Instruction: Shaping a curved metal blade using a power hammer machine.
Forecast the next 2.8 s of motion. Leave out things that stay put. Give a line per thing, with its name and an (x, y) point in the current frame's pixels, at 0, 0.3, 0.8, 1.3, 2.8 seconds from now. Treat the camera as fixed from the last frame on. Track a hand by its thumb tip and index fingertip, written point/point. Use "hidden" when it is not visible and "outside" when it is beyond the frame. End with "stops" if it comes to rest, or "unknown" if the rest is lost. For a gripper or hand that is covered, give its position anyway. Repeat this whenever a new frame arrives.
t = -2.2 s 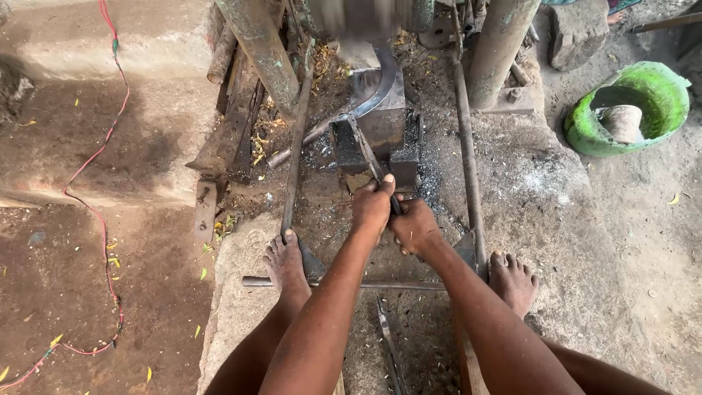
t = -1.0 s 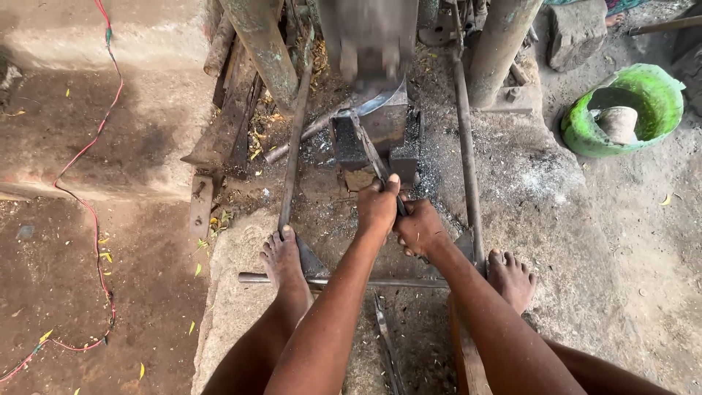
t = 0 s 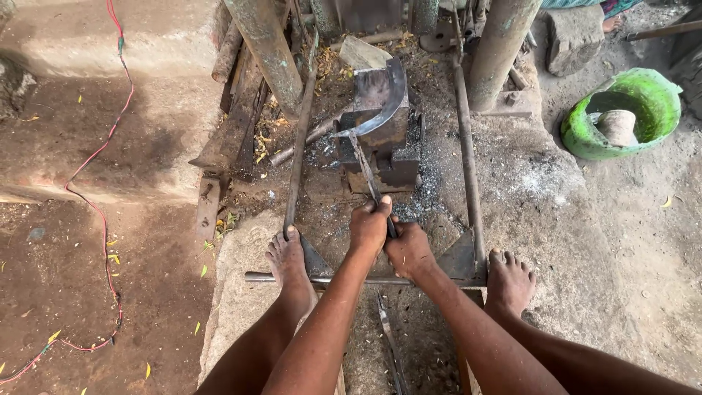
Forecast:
curved sickle blade: (392, 103) (390, 106) (371, 112) (376, 83) (367, 110)
long metal tongs: (370, 179) (366, 186) (362, 180) (374, 149) (344, 190)
left hand: (388, 198)/(394, 207) (383, 206)/(389, 215) (386, 201)/(393, 211) (398, 159)/(402, 169) (357, 204)/(361, 210)
right hand: (387, 240)/(385, 245) (382, 249)/(380, 253) (390, 244)/(385, 242) (406, 200)/(404, 203) (350, 242)/(355, 253)

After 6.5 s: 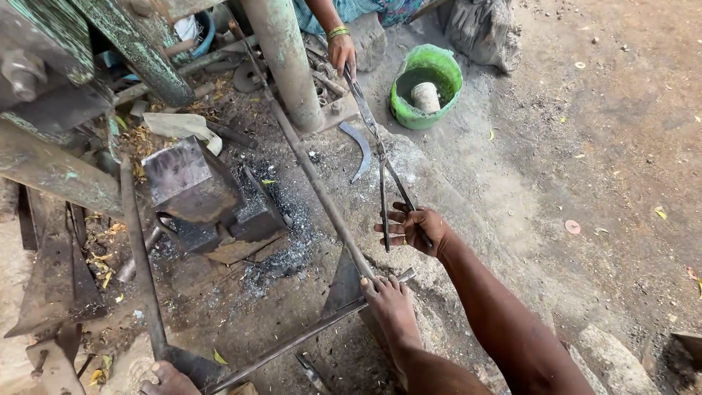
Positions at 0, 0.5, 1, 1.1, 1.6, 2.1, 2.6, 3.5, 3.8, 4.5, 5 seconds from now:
long metal tongs: (391, 192) (402, 201) (399, 230) (358, 209) (228, 201) (291, 202) (292, 222) (290, 226) (282, 276) (239, 259) (241, 247)
narrow, straighter metal blade: hidden (442, 193) (305, 287) (203, 277) (72, 210) (63, 238) (56, 243) (33, 254) (33, 254) (21, 249) (39, 258)
right hand: (404, 224)/(392, 203) (402, 226)/(405, 234) (446, 261)/(463, 260) (412, 239)/(422, 237) (273, 218)/(276, 215) (324, 225)/(332, 224) (318, 251)/(308, 238) (328, 256)/(310, 236) (315, 321)/(298, 293) (252, 310)/(261, 274) (246, 282)/(251, 273)

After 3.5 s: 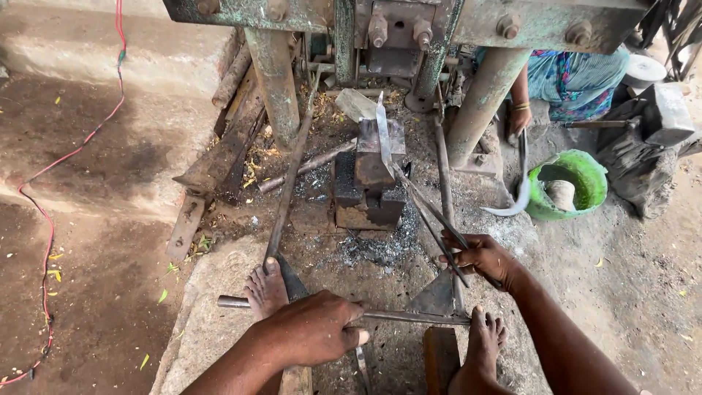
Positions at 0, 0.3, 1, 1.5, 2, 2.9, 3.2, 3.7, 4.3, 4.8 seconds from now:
long metal tongs: (434, 223) (411, 255) (395, 224) (403, 216) (426, 227) (414, 250) (411, 256) (400, 254) stops
narrow, straighter metal blade: (384, 136) (384, 136) (379, 135) (376, 145) (391, 145) (385, 164) (393, 166) (390, 162) (397, 166) (397, 166)
left hand: (359, 340)/(359, 320) (363, 343)/(349, 337) (359, 334)/(350, 325) (355, 342)/(356, 315) (363, 329)/(355, 330) (436, 266)/(435, 282) (434, 270)/(428, 287) (430, 276)/(425, 291) (425, 283)/(421, 291) (425, 284)/(420, 290)
right hand: (457, 261)/(443, 240) (425, 303)/(414, 277) (392, 264)/(398, 246) (395, 242)/(396, 239) (413, 265)/(410, 269) (451, 313)/(457, 306) (463, 286)/(458, 301) (474, 305)/(474, 288) (471, 317)/(473, 290) (475, 318)/(472, 290)

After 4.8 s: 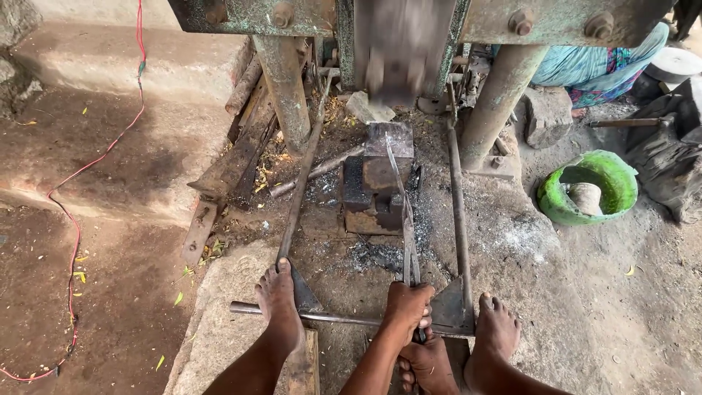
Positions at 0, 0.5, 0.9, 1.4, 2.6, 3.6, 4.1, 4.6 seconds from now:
long metal tongs: (411, 258) (410, 257) (413, 256) (410, 256) (415, 244) (413, 237) (417, 252) (419, 263)
left hand: (432, 293)/(426, 300) (432, 292)/(428, 299) (433, 292)/(429, 299) (433, 292)/(430, 299) (416, 284)/(408, 287) (416, 272)/(406, 277) (417, 288)/(406, 287) (446, 284)/(438, 305)
right hand: (487, 328)/(485, 299) (477, 347)/(490, 298) (484, 328)/(488, 299) (488, 328)/(491, 299) (488, 321)/(487, 294) (480, 296)/(490, 291) (485, 313)/(489, 286) (478, 310)/(476, 302)

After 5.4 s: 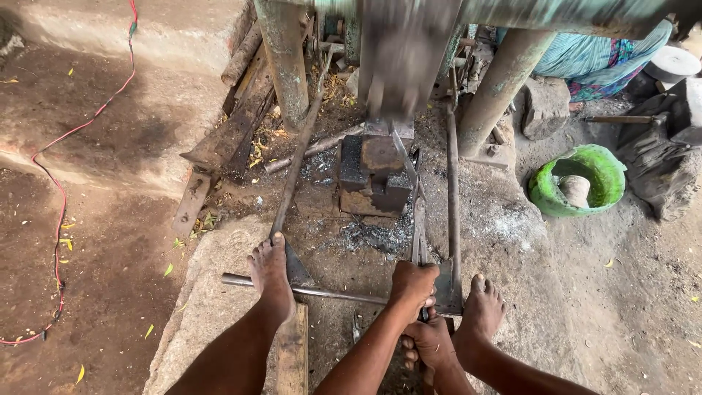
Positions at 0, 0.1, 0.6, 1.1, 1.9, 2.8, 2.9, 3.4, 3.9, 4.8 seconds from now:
long metal tongs: (420, 241) (417, 242) (398, 232) (387, 226) (389, 231) (396, 247) (417, 240) (423, 241) (420, 239) (427, 228)
narrow, straighter metal blade: (406, 158) (402, 157) (388, 156) (376, 158) (378, 162) (385, 165) (397, 153) (404, 157) (403, 154) (410, 156)
left hand: (436, 273)/(433, 280) (435, 274)/(432, 281) (435, 260)/(419, 274) (415, 238)/(404, 258) (415, 247)/(404, 267) (430, 264)/(415, 283) (444, 267)/(432, 283) (444, 268)/(440, 282) (442, 271)/(438, 278) (437, 263)/(432, 274)
right hand: (399, 325)/(408, 314) (398, 325)/(408, 315) (416, 322)/(422, 328) (423, 305)/(430, 301) (422, 310)/(429, 305) (478, 291)/(482, 271) (475, 294)/(479, 272) (472, 307)/(477, 280) (474, 311)/(478, 279) (474, 304)/(475, 284)

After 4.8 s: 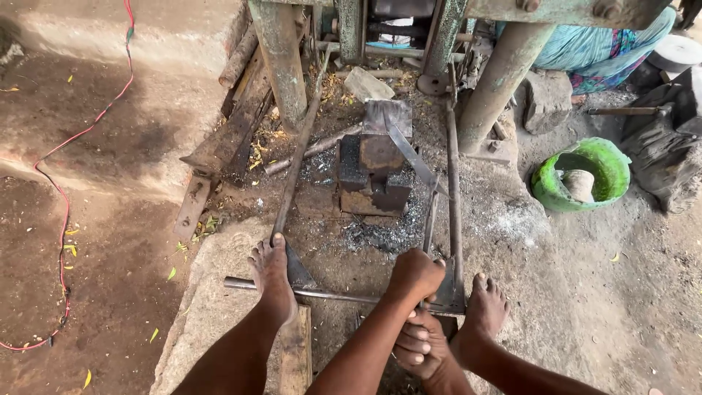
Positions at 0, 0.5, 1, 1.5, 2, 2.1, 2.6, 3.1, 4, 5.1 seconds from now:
long metal tongs: (429, 228) (418, 219) (418, 230) (426, 246) (435, 256) (433, 253) (431, 250) (431, 248) (398, 223) (393, 247)
narrow, straighter metal blade: (412, 157) (407, 151) (404, 157) (409, 165) (408, 167) (407, 167) (412, 161) (413, 161) (387, 152) (384, 169)
left hand: (439, 264)/(433, 275) (419, 254)/(407, 253) (421, 263)/(409, 267) (430, 288)/(416, 289) (464, 278)/(458, 300) (460, 279)/(456, 298) (455, 280)/(451, 289) (455, 278)/(449, 285) (418, 234)/(408, 256) (420, 265)/(409, 286)
right hand: (476, 304)/(478, 285) (476, 312)/(475, 290) (476, 314)/(484, 281) (479, 317)/(485, 284) (425, 351)/(427, 348) (424, 352)/(427, 358) (416, 342)/(420, 349) (416, 338)/(420, 341) (427, 305)/(434, 301) (483, 318)/(494, 287)

